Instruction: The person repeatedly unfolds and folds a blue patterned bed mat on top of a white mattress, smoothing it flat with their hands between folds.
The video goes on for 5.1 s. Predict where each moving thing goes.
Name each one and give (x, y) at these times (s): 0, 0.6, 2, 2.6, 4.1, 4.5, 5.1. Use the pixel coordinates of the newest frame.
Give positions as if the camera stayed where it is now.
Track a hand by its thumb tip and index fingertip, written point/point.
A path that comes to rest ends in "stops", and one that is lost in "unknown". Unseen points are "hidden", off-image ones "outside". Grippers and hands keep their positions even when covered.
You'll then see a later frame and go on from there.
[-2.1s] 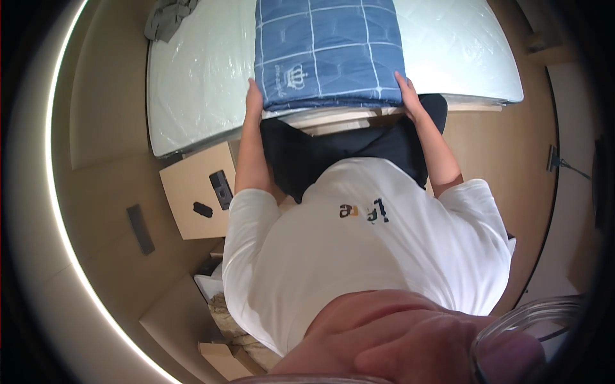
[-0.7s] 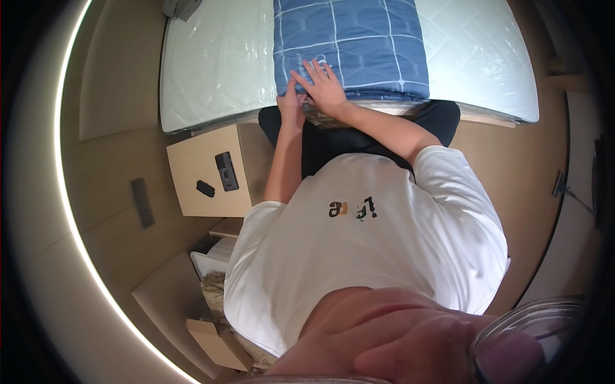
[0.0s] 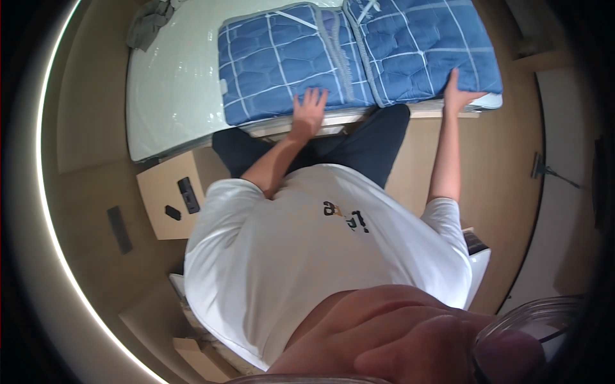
blue checked quilted bed mat: (357, 56) (316, 62) (391, 65) (371, 68) (374, 101) (337, 28) (331, 4)
left hand: (323, 111)/(324, 89) (194, 62)/(179, 57) (350, 94)/(337, 84) (361, 84)/(349, 67) (181, 174)/(188, 162) (107, 16)/(110, 15) (127, 110)/(137, 107)
right hand: (453, 70)/(489, 92) (417, 88)/(443, 94) (520, 82)/(515, 76) (424, 47)/(415, 22) (530, 178)/(526, 178) (521, 37)/(517, 42) (529, 53)/(525, 51)

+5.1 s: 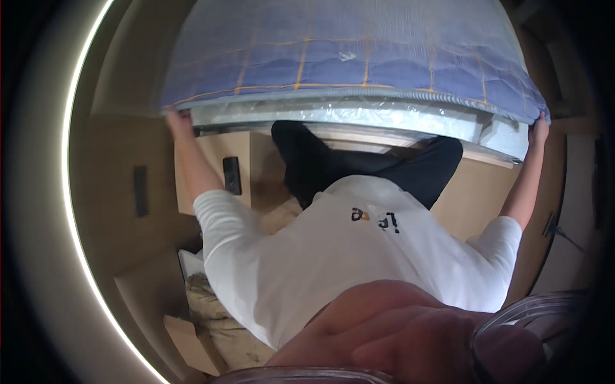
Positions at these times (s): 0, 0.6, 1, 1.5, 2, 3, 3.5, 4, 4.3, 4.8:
blue checked quilted bed mat: (351, 48) (329, 84) (323, 69) (340, 88) (319, 103) (286, 103) (351, 109) (376, 102) (359, 99) (342, 104)
left hand: (165, 103)/(174, 102) (164, 162)/(167, 149) (156, 108)/(163, 108) (193, 42)/(201, 45) (265, 120)/(260, 107) (179, 106)/(175, 104) (302, 149)/(300, 130) (308, 145)/(310, 122) (301, 149)/(292, 124) (317, 128)/(309, 108)
right hand: (540, 110)/(537, 106) (529, 133)/(526, 129) (541, 139)/(538, 140) (516, 88)/(517, 100) (358, 118)/(370, 103) unknown

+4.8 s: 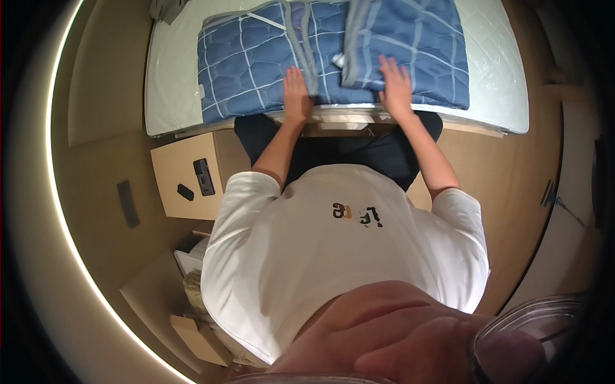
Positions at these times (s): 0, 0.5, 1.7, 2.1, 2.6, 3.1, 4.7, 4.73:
blue checked quilted bed mat: (333, 56) (323, 60) (330, 61) (306, 52) (313, 53) (307, 58) (298, 68) (298, 68)
left hand: (310, 90)/(297, 68) (316, 106)/(309, 85) (379, 102)/(387, 88) (322, 114)/(319, 102) (238, 65)/(250, 63) (242, 66)/(240, 70) (219, 73)/(222, 67) (232, 74)/(226, 72)
right hand: (384, 87)/(380, 59) (395, 78)/(399, 64) (403, 3)/(420, 2) (234, 92)/(236, 92) (392, 71)/(405, 71) (368, 64)/(384, 56) (435, 60)/(390, 39) (428, 58)/(385, 37)

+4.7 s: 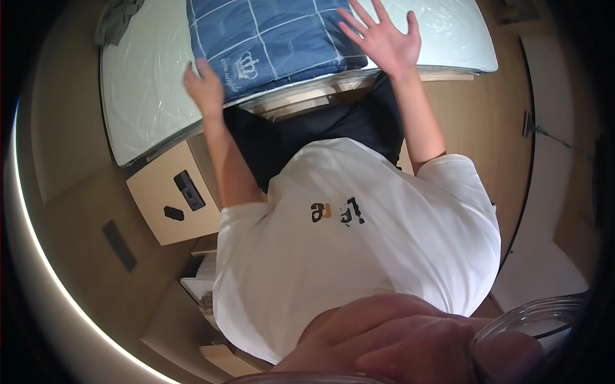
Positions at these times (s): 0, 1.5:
blue checked quilted bed mat: (276, 43) (355, 14)
left hand: (203, 63)/(195, 63) (297, 82)/(281, 66)
right hand: (413, 13)/outside outside/(476, 5)

